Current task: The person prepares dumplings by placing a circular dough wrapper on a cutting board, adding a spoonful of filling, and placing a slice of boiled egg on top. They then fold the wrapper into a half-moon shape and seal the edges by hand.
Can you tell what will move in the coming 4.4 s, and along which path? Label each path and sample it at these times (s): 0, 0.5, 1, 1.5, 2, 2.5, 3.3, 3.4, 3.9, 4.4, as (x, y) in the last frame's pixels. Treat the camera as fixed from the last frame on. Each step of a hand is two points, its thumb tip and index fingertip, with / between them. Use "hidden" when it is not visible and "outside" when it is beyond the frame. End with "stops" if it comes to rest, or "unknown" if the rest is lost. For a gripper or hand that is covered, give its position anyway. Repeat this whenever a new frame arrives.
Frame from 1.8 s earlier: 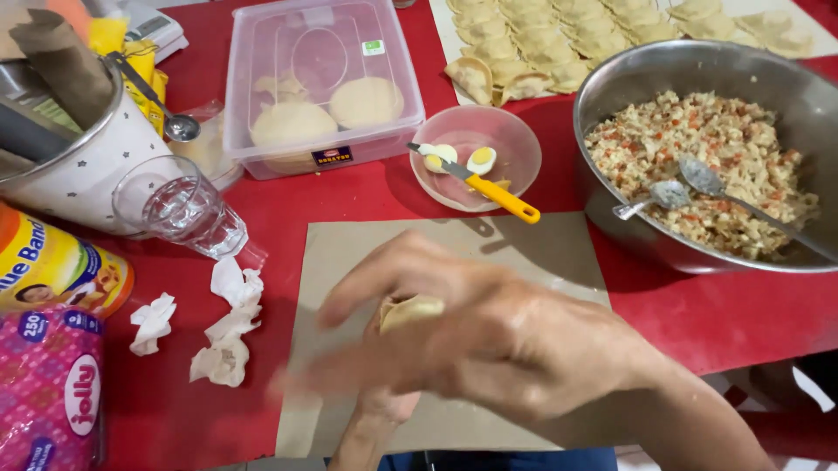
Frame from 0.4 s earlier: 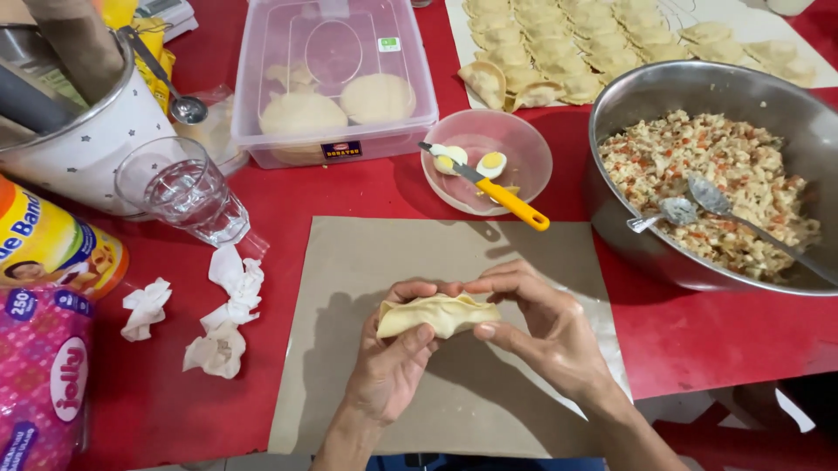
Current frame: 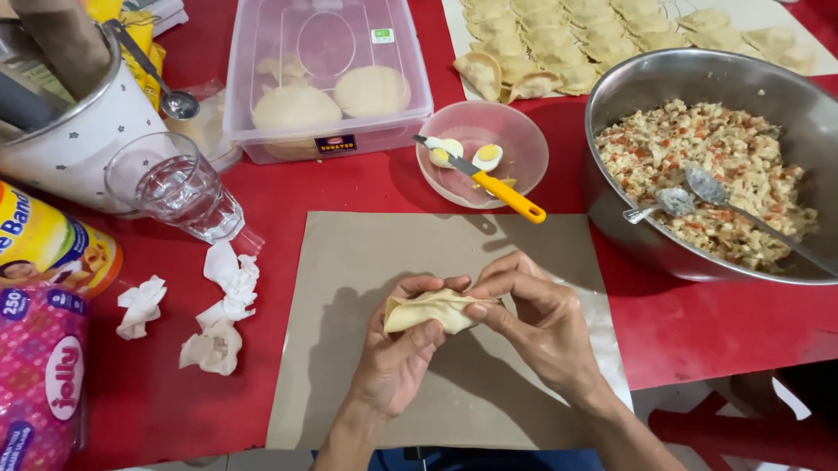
folded half-moon dumpling: (439, 311) (441, 314) (446, 317) (431, 329) (445, 325) (444, 325) (450, 324) (447, 326) stops
left hand: (439, 325)/(438, 287) (454, 328)/(448, 289) (468, 333)/(463, 290) (481, 337)/(467, 294) (474, 338)/(473, 310) (471, 338)/(469, 303) (453, 347)/(452, 294) (455, 350)/(457, 297) (450, 351)/(447, 298) (457, 352)/(455, 304)
right hand: (469, 308)/(470, 300) (475, 305)/(471, 301) (466, 305)/(468, 302) (432, 315)/(443, 325) (432, 343)/(410, 322) (429, 336)/(410, 317) (491, 322)/(484, 300) (489, 319)/(484, 311) (469, 342)/(469, 306) (465, 321)/(464, 315)

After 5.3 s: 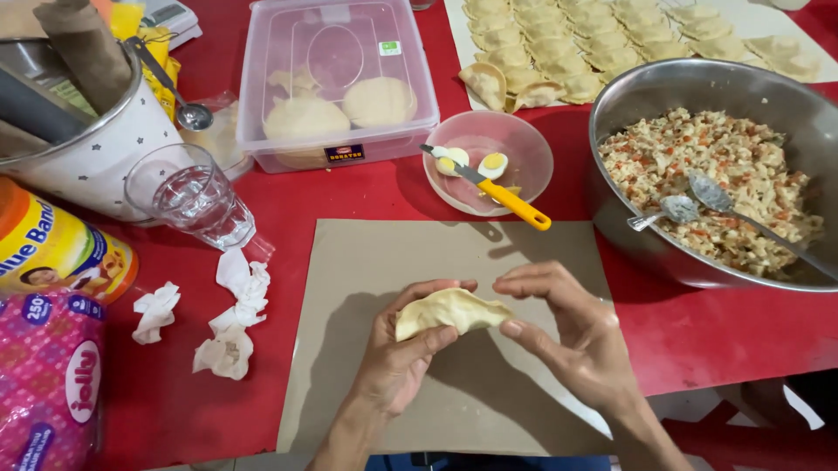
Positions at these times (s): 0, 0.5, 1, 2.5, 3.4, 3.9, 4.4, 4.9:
folded half-moon dumpling: (450, 311) (453, 317) (451, 320) (453, 298) (470, 55) (470, 11) outside (474, 38)
left hand: (457, 333)/(457, 288) (476, 335)/(472, 287) (475, 338)/(473, 287) (469, 315)/(452, 283) (405, 233)/(412, 222) (409, 239)/(423, 238) (407, 240)/(424, 242) (417, 257)/(431, 260)
right hand: (504, 328)/(501, 293) (471, 306)/(472, 301) (459, 308)/(460, 304) (469, 316)/(445, 256) (482, 54)/(472, 49) (468, 6)/outside outside (469, 31)/(479, 26)

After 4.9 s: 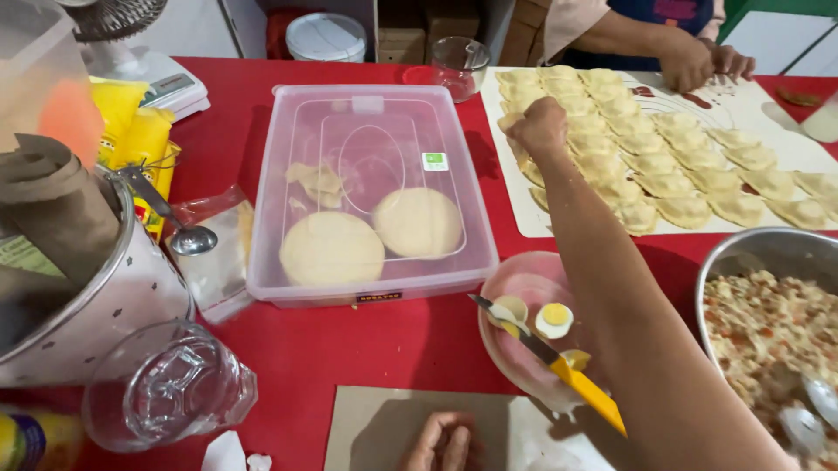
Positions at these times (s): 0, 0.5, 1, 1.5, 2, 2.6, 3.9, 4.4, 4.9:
folded half-moon dumpling: (519, 141) (511, 158) (507, 155) (505, 155) (510, 152) hidden hidden (512, 154) (512, 154)
translucent plastic container lid: (371, 181) (371, 181) (371, 181) (371, 181) (371, 181) (371, 181) (371, 164) (353, 147) (353, 152)
right hand: (514, 134)/(526, 130) (504, 147)/(527, 147) (527, 152)/(536, 140) (508, 155)/(514, 146) (502, 153)/(524, 134) (488, 170)/(499, 184) (494, 153)/(486, 162) (412, 211)/(407, 187) (423, 201)/(425, 186)

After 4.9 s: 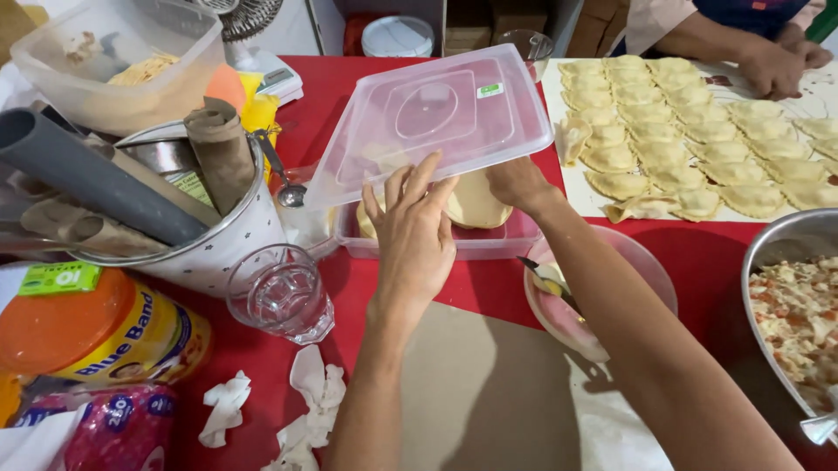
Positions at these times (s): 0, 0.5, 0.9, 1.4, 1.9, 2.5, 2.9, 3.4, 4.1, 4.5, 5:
translucent plastic container lid: (429, 123) (431, 120) (429, 122) (432, 124) (438, 133) (435, 161) stops
round dough wrapper: (477, 199) (480, 197) (479, 198) (482, 199) (574, 229) outside outside outside outside outside outside
metal spoon: (822, 425) (822, 425) (822, 425) (822, 425) (822, 425) (822, 425) (822, 425) (822, 425) (822, 425) (822, 425) outside
brown paper sheet: (495, 399) (495, 399) (495, 399) (495, 399) (495, 399) (495, 399) (536, 457) outside stops
left hand: (440, 221)/(456, 180) (445, 217)/(460, 178) (445, 215)/(457, 178) (452, 216)/(463, 185) (465, 232)/(471, 210) (514, 341)/(516, 301) outside/(488, 396) outside/(524, 462) (530, 459)/(532, 436) (596, 468)/(600, 443) outside/(800, 416)
right hand: (483, 178)/(485, 165) (475, 162)/(475, 152) (472, 160)/(469, 146) (485, 162)/(484, 138) (596, 183)/(596, 185) (681, 444)/(669, 440) outside outside/(552, 469) outside/(582, 447) outside outside

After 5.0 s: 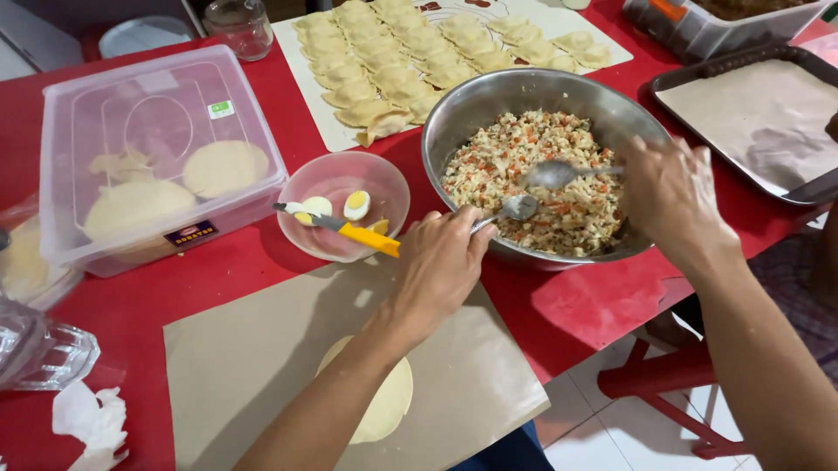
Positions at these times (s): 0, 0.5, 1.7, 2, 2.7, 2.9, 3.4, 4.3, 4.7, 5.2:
metal spoon: (505, 212) (508, 213) (492, 166) (510, 177) (483, 196) (474, 192) (330, 361) (322, 405) (323, 414) (337, 429)
long metal fork: (576, 171) (588, 122) (584, 148) (593, 149) (598, 168) (594, 170) (430, 336) (389, 346) (389, 342) (366, 368)
left hand: (489, 228)/(473, 233) (487, 230)/(484, 221) (453, 210)/(468, 191) (471, 217)/(484, 201) (446, 222)/(456, 211) (424, 234)/(436, 225) (253, 448)/(280, 420) (268, 466)/(291, 450) outside/(297, 470) outside
right hand: (641, 165)/(620, 161) (606, 107)/(609, 112) (641, 149)/(614, 152) (653, 155)/(627, 156) (656, 169)/(635, 174) (653, 175)/(631, 176) (470, 317)/(452, 317) (429, 323)/(409, 333) (452, 334)/(427, 343) (422, 359)/(403, 364)

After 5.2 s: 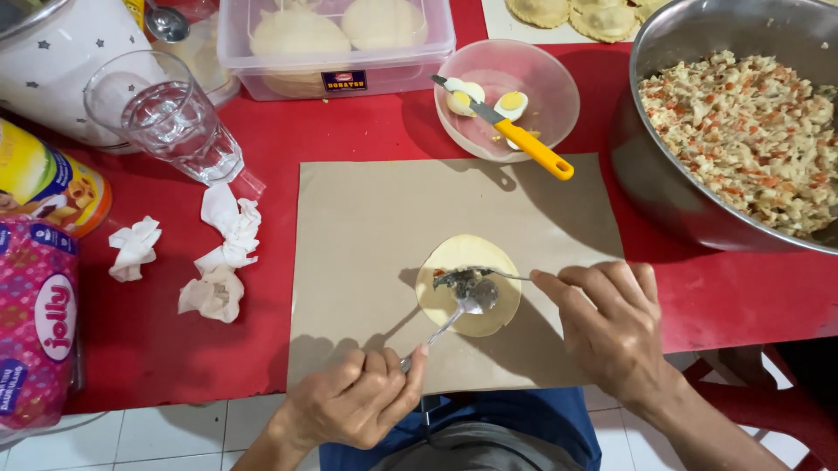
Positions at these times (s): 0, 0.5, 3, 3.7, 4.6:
metal spoon: (460, 311) (441, 289) (416, 293) (420, 292) (430, 276)
long metal fork: (487, 271) (530, 276) (699, 104) (695, 138) (705, 153)
left hand: (401, 365)/(423, 350) (380, 332)/(398, 320) (328, 339)/(370, 330) (335, 346)/(369, 327) (345, 347)/(373, 327)
right hand: (564, 280)/(538, 278) (615, 287)/(591, 292) (759, 108)/(748, 106) (768, 128)/(747, 145) (780, 178)/(772, 169)

